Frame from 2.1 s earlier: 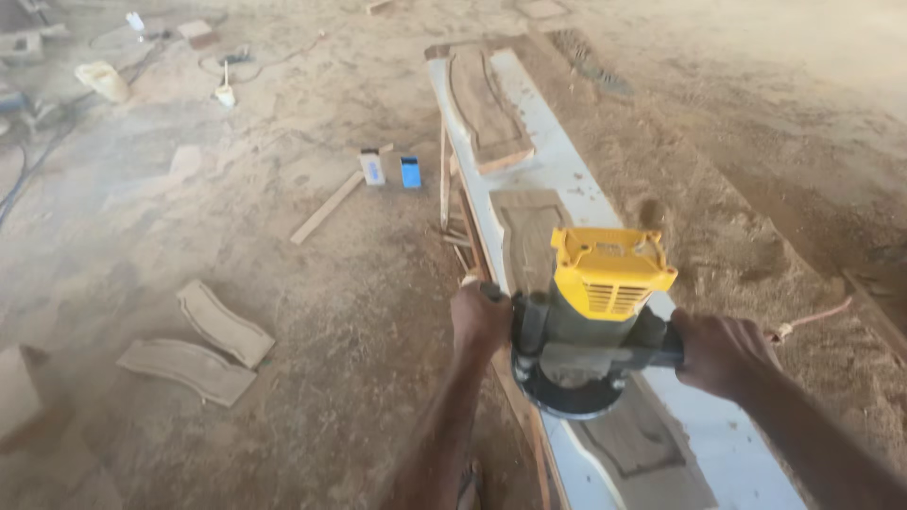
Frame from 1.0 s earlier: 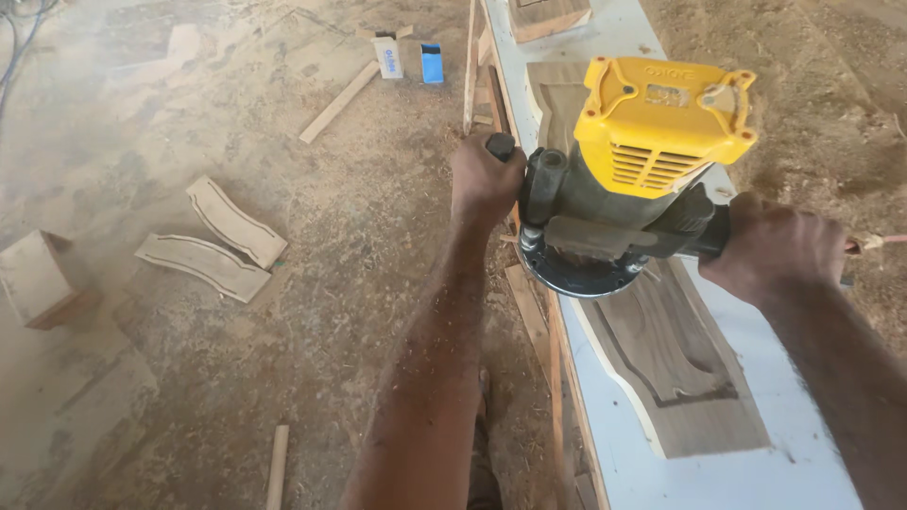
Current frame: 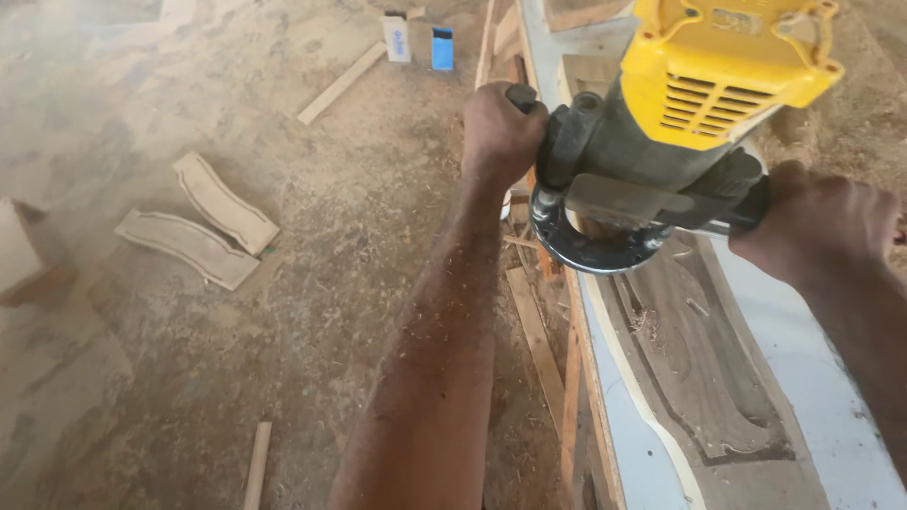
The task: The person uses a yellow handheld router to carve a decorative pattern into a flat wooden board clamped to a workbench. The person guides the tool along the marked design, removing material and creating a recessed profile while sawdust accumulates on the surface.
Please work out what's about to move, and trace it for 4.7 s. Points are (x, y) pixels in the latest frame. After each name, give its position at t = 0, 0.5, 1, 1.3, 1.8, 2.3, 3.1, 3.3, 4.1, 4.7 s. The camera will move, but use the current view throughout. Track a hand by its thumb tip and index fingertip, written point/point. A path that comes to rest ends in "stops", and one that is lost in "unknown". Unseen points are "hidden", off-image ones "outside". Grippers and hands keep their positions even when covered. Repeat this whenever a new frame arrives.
yellow and black plunge router: (666, 136) (672, 156) (673, 164) (654, 141) (660, 159) (664, 160) (674, 180) (681, 167) (678, 194) (691, 252)
left hand: (537, 107)/(531, 113) (548, 120)/(539, 118) (552, 127)/(540, 133) (537, 112)/(533, 125) (544, 121)/(541, 126) (550, 120)/(541, 127) (554, 137)/(550, 144) (559, 130)/(549, 140) (552, 151)/(544, 157) (560, 206)/(551, 211)
right hand: (734, 206)/(783, 214) (761, 218)/(798, 225) (757, 234)/(800, 247) (747, 208)/(782, 229) (751, 230)/(787, 241) (753, 230)/(794, 252) (764, 241)/(805, 267) (758, 239)/(809, 246) (762, 267)/(804, 273) (787, 310)/(831, 331)

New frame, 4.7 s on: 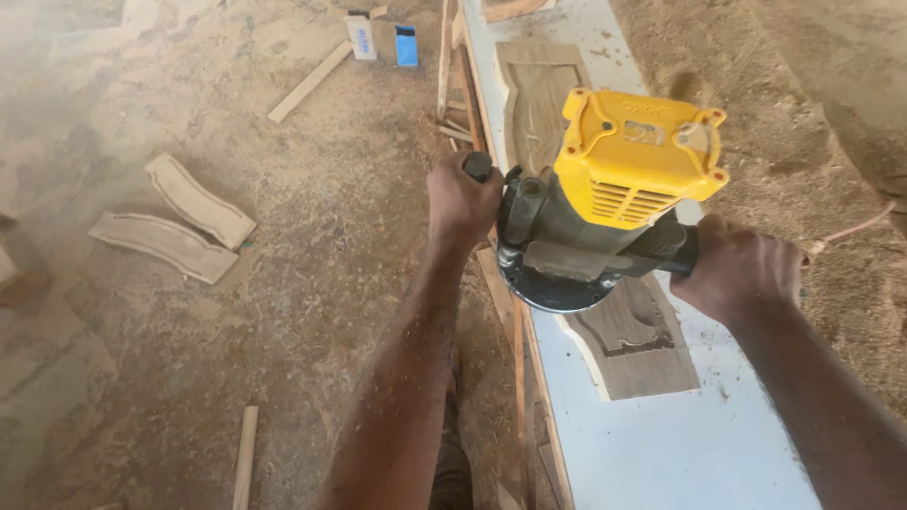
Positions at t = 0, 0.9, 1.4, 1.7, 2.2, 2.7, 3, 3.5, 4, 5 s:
yellow and black plunge router: (601, 205) (584, 141) (571, 120) (579, 137) (602, 184) (602, 177) (594, 160) (574, 124) (581, 157) (608, 195)
left hand: (492, 172)/(486, 177) (479, 114)/(474, 128) (468, 101)/(466, 113) (475, 116)/(472, 128) (492, 153)/(484, 162) (490, 152)/(487, 159) (484, 131)/(475, 139) (469, 106)/(466, 118) (475, 132)/(472, 140) (498, 157)/(487, 155)
right hand: (682, 250)/(715, 264) (659, 195)/(699, 207) (649, 181)/(681, 193) (651, 191)/(688, 204) (679, 226)/(715, 253) (679, 223)/(717, 255) (672, 213)/(708, 233) (647, 183)/(686, 197) (659, 206)/(694, 226) (682, 236)/(721, 253)

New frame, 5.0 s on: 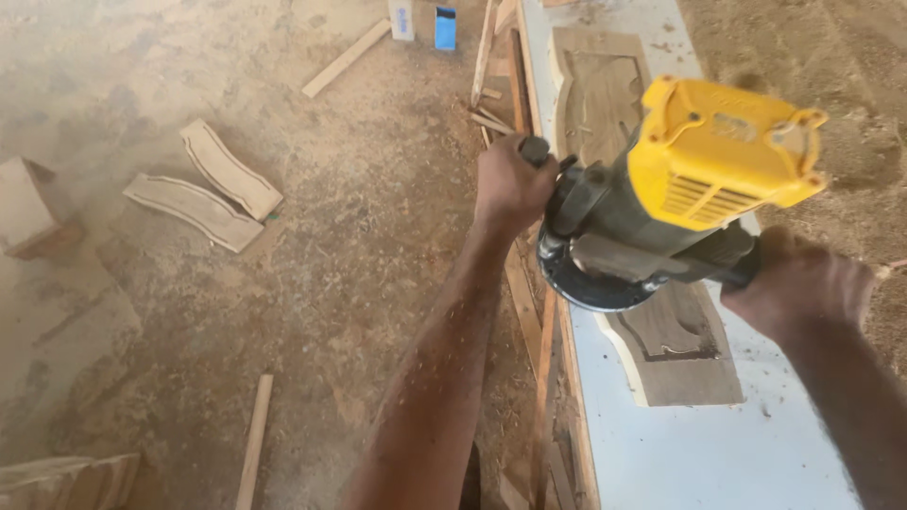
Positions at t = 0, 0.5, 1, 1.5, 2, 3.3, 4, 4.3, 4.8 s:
yellow and black plunge router: (660, 203) (644, 113) (652, 147) (647, 91) (639, 111) (671, 118) (660, 182) (661, 196) (664, 204)
left hand: (551, 155)/(538, 152) (537, 86)/(526, 92) (546, 106)/(539, 114) (538, 62)/(530, 69) (530, 67)/(526, 74) (538, 102)/(537, 107) (525, 150)/(522, 163) (526, 164)/(521, 174) (524, 178)/(518, 187)
right hand: (732, 252)/(773, 273) (705, 182)/(753, 194) (728, 216)/(761, 215) (713, 175)/(742, 170) (719, 166)/(738, 180) (736, 193)/(764, 169) (726, 242)/(750, 219) (726, 264)/(754, 240) (741, 251)/(764, 244)

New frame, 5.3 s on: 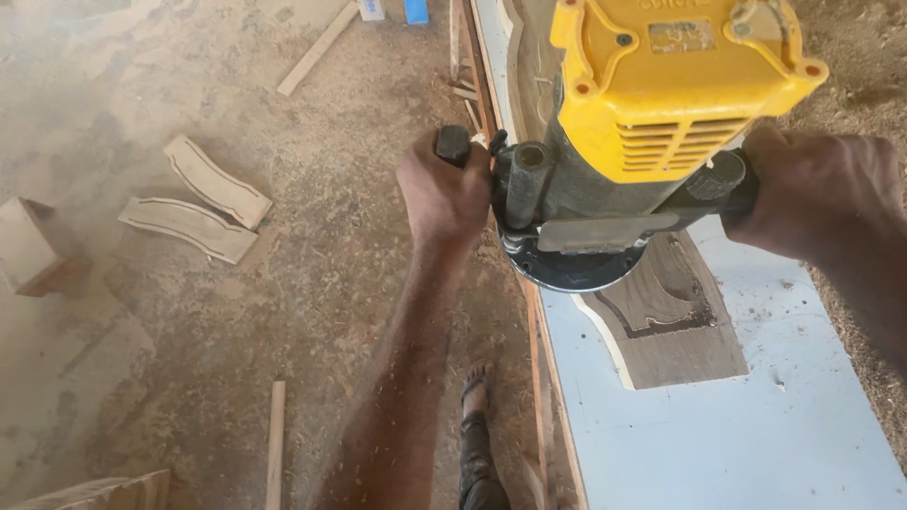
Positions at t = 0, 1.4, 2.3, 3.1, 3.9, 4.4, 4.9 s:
yellow and black plunge router: (633, 144) (607, 150) (590, 147) (539, 157) (557, 193) (559, 184) (553, 177)
left hand: (469, 153)/(470, 164) (466, 155)/(463, 174) (466, 155)/(460, 176) (461, 148)/(450, 171) (452, 183)/(450, 196) stops
right hand: (735, 199)/(762, 174) (728, 212)/(748, 179) (715, 216)/(729, 183) (687, 218)/(703, 182) (705, 255)/(712, 211) (700, 242)/(713, 208) (695, 234)/(710, 198)

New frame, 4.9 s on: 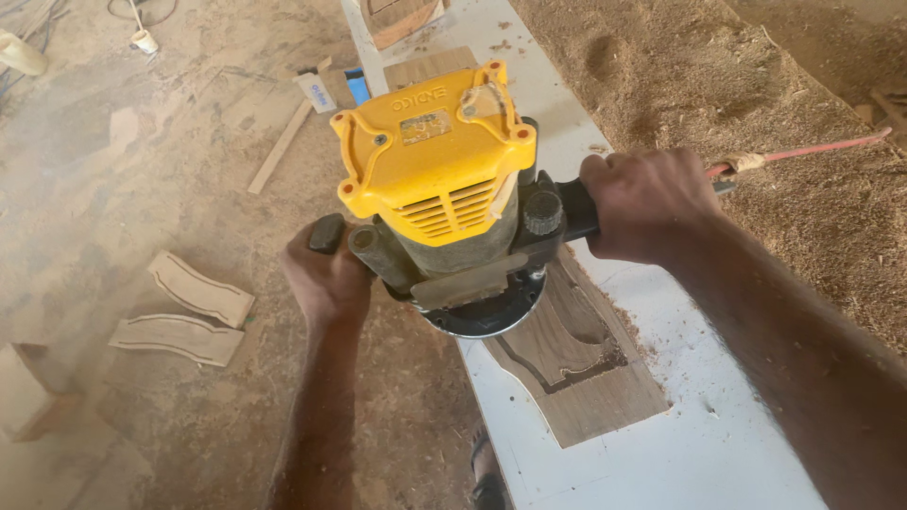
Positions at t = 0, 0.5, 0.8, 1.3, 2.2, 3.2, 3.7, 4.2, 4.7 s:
yellow and black plunge router: (452, 208) (428, 210) (417, 213) (398, 209) (410, 197) (414, 210) (406, 201) (404, 192) (411, 181)
left hand: (355, 230)/(358, 247) (352, 220)/(355, 240) (349, 220)/(347, 236) (340, 213)/(337, 220) (339, 202)/(340, 218) (343, 215)/(340, 227) (335, 207)/(336, 224) (339, 198)/(337, 211) (342, 186)/(340, 204)
right hand: (606, 233)/(609, 196) (588, 224)/(594, 196) (562, 221)/(580, 202) (559, 221)/(563, 199) (548, 203)/(562, 190) (557, 216)/(569, 198) (554, 218)/(562, 191) (556, 201)/(560, 182) (562, 199)/(562, 170)

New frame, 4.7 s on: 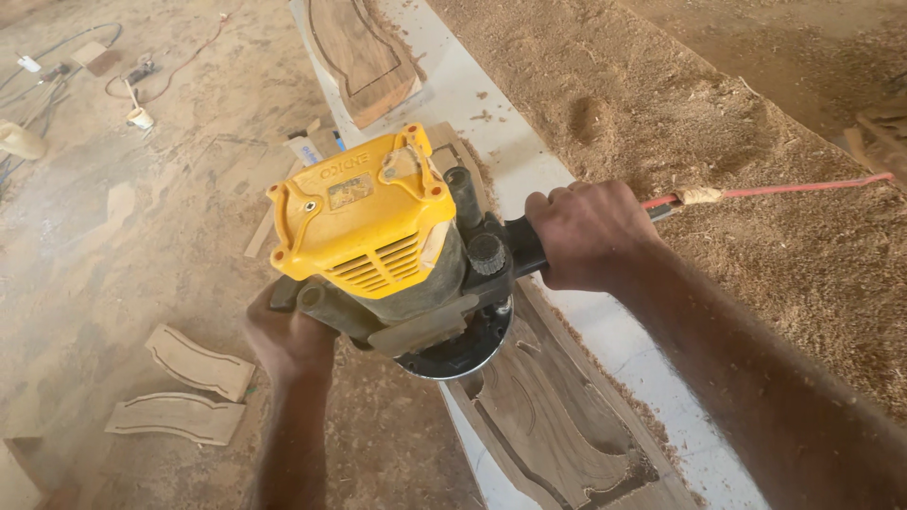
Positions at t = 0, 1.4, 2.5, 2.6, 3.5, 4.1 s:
yellow and black plunge router: (397, 258) (423, 231) (426, 258) (427, 255) (431, 241) (435, 227)
left hand: (322, 273)/(324, 287) (331, 257)/(336, 273) (323, 282)/(327, 302) (322, 280)/(330, 296) (327, 269)/(333, 287) (329, 256)/(337, 269)
right hand: (560, 259)/(557, 228) (567, 235)/(566, 208) (577, 257)/(568, 227) (577, 256)/(570, 227) (576, 244)/(573, 218) (575, 235)/(573, 209)

